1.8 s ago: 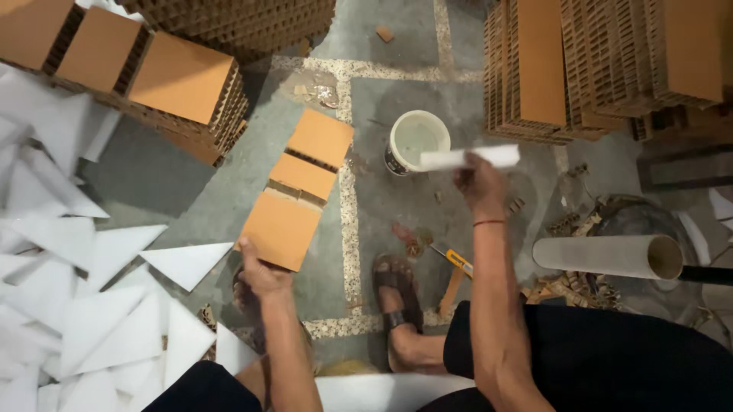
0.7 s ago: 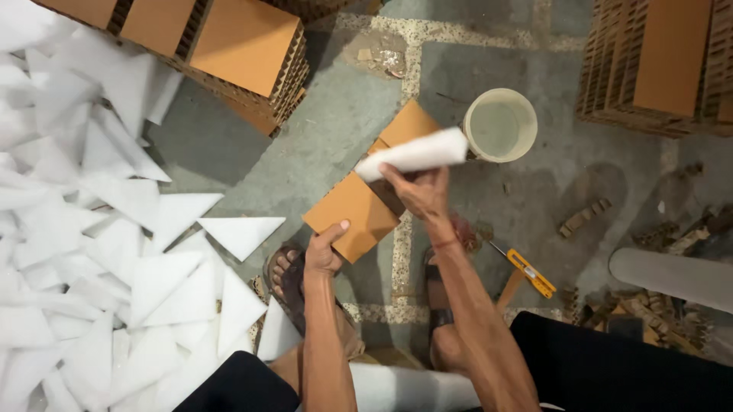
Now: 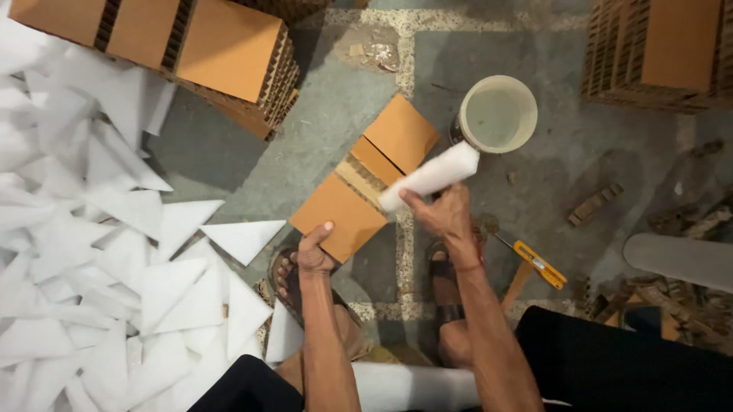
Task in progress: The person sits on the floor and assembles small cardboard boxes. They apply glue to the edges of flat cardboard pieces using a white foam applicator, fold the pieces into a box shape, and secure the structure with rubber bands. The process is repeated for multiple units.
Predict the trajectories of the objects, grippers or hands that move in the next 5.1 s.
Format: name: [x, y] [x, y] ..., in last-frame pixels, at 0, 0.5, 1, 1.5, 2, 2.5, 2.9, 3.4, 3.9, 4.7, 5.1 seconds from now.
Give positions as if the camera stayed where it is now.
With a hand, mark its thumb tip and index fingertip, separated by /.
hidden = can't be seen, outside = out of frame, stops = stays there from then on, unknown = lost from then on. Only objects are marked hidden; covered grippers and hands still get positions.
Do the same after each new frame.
scored honeycomb cardboard strip: [364, 180] [370, 184] [373, 189] [375, 189] [363, 189] [348, 187] [388, 173] [384, 159] [393, 178] [346, 172] [323, 173]
white foam applicator: [431, 176] [421, 169] [389, 129] [433, 189] [450, 199] [446, 179] [442, 169] [452, 153] [461, 138] [551, 104] [590, 98]
left hand: [328, 227]/[331, 206] [333, 228]/[334, 208] [331, 228]/[332, 210] [336, 227]/[338, 203] [331, 223]/[334, 198] [318, 221]/[320, 202] [351, 197]/[357, 181] [357, 176]/[364, 166] [353, 200]/[354, 187] [315, 193]/[321, 173] [287, 195]/[273, 191]
right hand: [400, 193]/[412, 182] [404, 192]/[413, 177] [363, 150]/[375, 141] [413, 204]/[419, 188] [420, 208]/[424, 197] [414, 202]/[427, 181] [360, 191]/[367, 178] [297, 204]/[304, 195] [417, 173]/[424, 169] [521, 119]/[530, 112] [553, 109]/[560, 101]

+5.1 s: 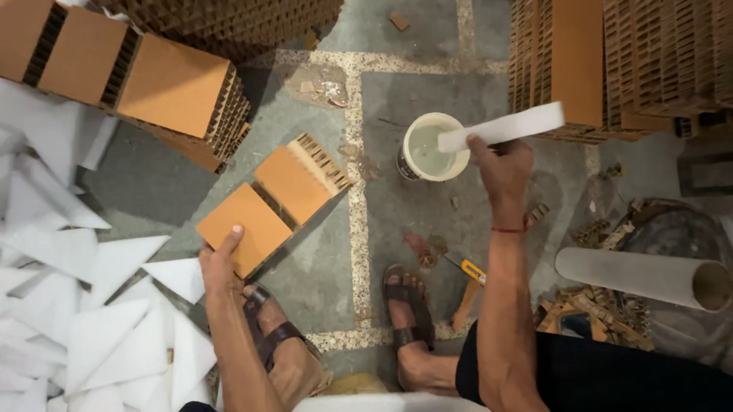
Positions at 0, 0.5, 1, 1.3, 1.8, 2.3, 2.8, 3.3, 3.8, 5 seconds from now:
scored honeycomb cardboard strip: [273, 206] [283, 202] [294, 199] [307, 200] [301, 200] [303, 204] [309, 197] [310, 200] [309, 199] [319, 182]
white foam applicator: [502, 127] [499, 148] [499, 150] [492, 166] [390, 206] [369, 161] [396, 203] [382, 148] [408, 170] [421, 190]
left hand: [236, 231]/[222, 227] [300, 224]/[251, 183] [322, 228]/[277, 163] [340, 227]/[291, 167] [340, 228]/[289, 168] [349, 231]/[301, 170] [343, 231]/[303, 171] [345, 236]/[305, 174] [352, 234]/[301, 177] [347, 223]/[284, 172]
right hand: [474, 137]/[479, 131] [478, 149]/[478, 149] [479, 153]/[478, 155] [483, 166]/[482, 175] [371, 215]/[372, 206] [357, 172]/[347, 163] [379, 217]/[383, 207] [359, 160]/[371, 151] [382, 183]/[390, 174] [394, 207]/[407, 191]

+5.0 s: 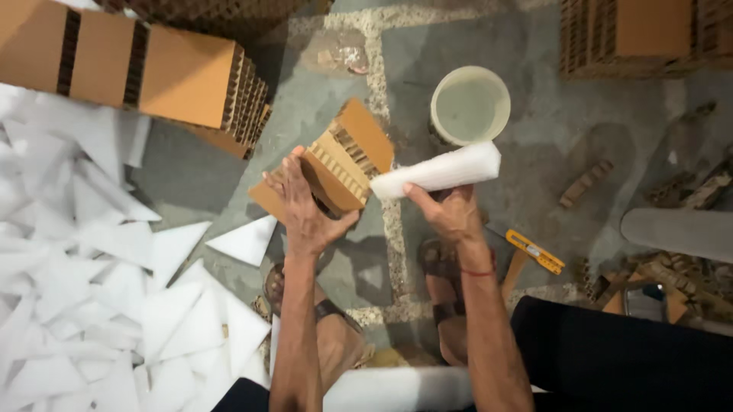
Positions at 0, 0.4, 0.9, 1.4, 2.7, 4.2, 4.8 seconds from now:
scored honeycomb cardboard strip: [325, 169] [305, 171] [316, 191] [348, 194] [351, 189] [339, 184] [343, 180]
white foam applicator: [438, 172] [493, 169] [581, 173] [577, 164] [499, 105] [386, 184] [359, 132]
left hand: [359, 209]/[286, 163] [338, 198]/[264, 143] [340, 241]/[311, 133] [356, 244]/[344, 143] [351, 231]/[285, 170] [322, 237]/[271, 194] [323, 233]/[273, 190]
right hand: [407, 192]/[423, 172] [456, 177]/[468, 169] [536, 160]/[567, 154] [536, 155]/[564, 147] [473, 120]/[484, 112] [370, 182]/[378, 171] [346, 136]/[351, 131]

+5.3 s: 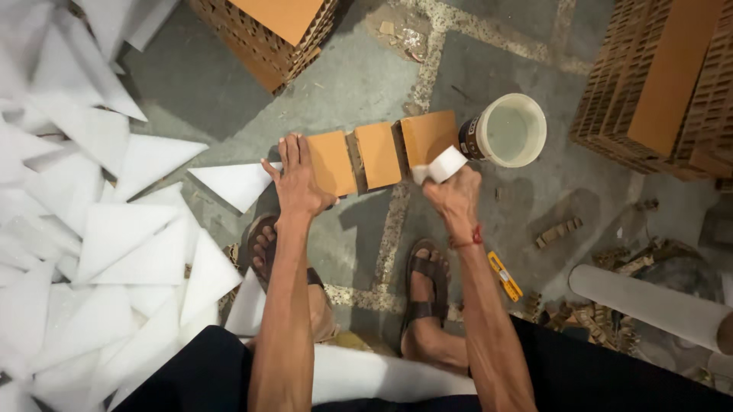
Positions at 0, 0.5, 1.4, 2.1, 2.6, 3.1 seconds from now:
white foam applicator: [441, 166] [383, 181] [342, 136] [354, 129] [371, 176] [364, 121]
left hand: [337, 201]/[299, 138] [332, 187]/[298, 136] [322, 186]/[302, 136] [319, 183]/[303, 137] [333, 201]/[305, 138] [326, 194]/[307, 138]
right hand: [428, 171]/[435, 166] [360, 185]/[370, 179] [329, 137]/[336, 124] [336, 137]/[351, 136] [353, 192]/[364, 178] [347, 135]/[360, 134]

